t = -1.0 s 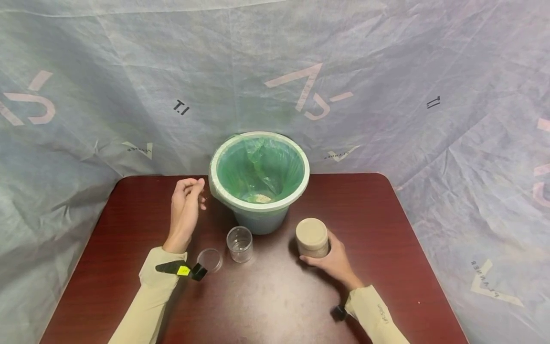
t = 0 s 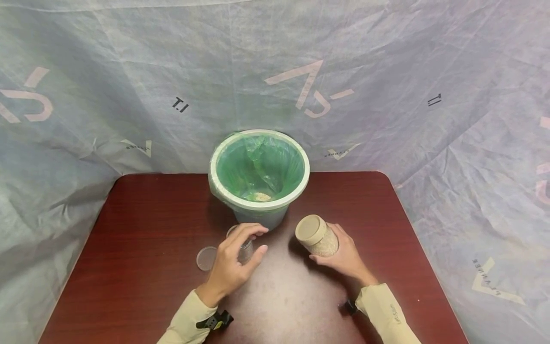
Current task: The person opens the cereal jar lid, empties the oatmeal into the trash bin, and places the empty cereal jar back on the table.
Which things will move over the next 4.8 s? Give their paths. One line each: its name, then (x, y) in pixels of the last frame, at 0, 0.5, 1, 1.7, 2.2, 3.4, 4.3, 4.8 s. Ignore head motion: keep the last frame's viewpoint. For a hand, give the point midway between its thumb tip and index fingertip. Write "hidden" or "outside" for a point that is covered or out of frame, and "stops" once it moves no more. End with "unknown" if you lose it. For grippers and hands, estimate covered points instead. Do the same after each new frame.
clear jar of oatmeal: (321, 240) (319, 240) (319, 249) (317, 256) (315, 256) (314, 251) stops
beige round jar lid: (309, 229) (306, 231) (301, 244) (302, 249) (301, 249) (302, 242) stops
left hand: (266, 239) (292, 234) (313, 241) (317, 247) (317, 247) (317, 235) (313, 242) (311, 238)
right hand: (316, 241) (315, 243) (313, 251) (306, 258) (303, 258) (306, 251) stops

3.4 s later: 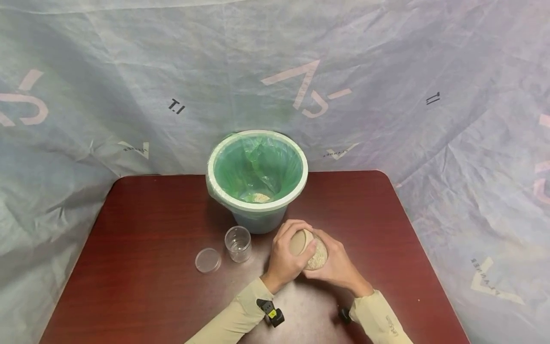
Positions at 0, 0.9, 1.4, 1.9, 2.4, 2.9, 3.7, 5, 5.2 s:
clear jar of oatmeal: (313, 252) (314, 249) (313, 250) (318, 253) (320, 255) (321, 255) (323, 260) (321, 254) (324, 253)
beige round jar lid: (301, 244) (300, 243) (299, 241) (303, 247) (305, 252) (309, 248) (309, 256) (300, 244) (295, 243)
left hand: (316, 236) (312, 243) (310, 239) (316, 251) (318, 252) (319, 246) (319, 259) (309, 240) (304, 238)
right hand: (305, 252) (307, 250) (307, 249) (309, 254) (311, 257) (312, 257) (314, 262) (313, 255) (315, 255)

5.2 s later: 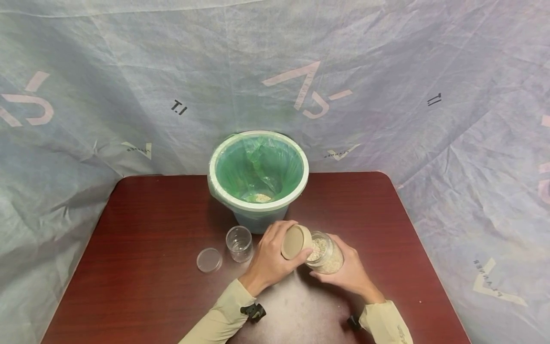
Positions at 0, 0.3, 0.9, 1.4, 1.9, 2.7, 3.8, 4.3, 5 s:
clear jar of oatmeal: (325, 253) (327, 251) (333, 245) (335, 242) (340, 239) (339, 238) (349, 225) (347, 224) (344, 223)
beige round jar lid: (296, 243) (293, 244) (293, 250) (294, 253) stops
left hand: (305, 238) (302, 240) (301, 247) (303, 252) (302, 255) (308, 255) (211, 187) (206, 167) (219, 173)
right hand: (316, 255) (320, 253) (328, 249) (330, 245) (334, 242) (333, 241) (342, 228) stops

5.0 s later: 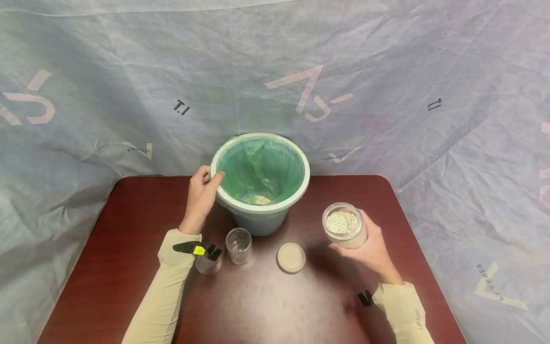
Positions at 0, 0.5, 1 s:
clear jar of oatmeal: (345, 226) (344, 217) (342, 198)
right hand: (338, 229) (338, 221) (336, 201)

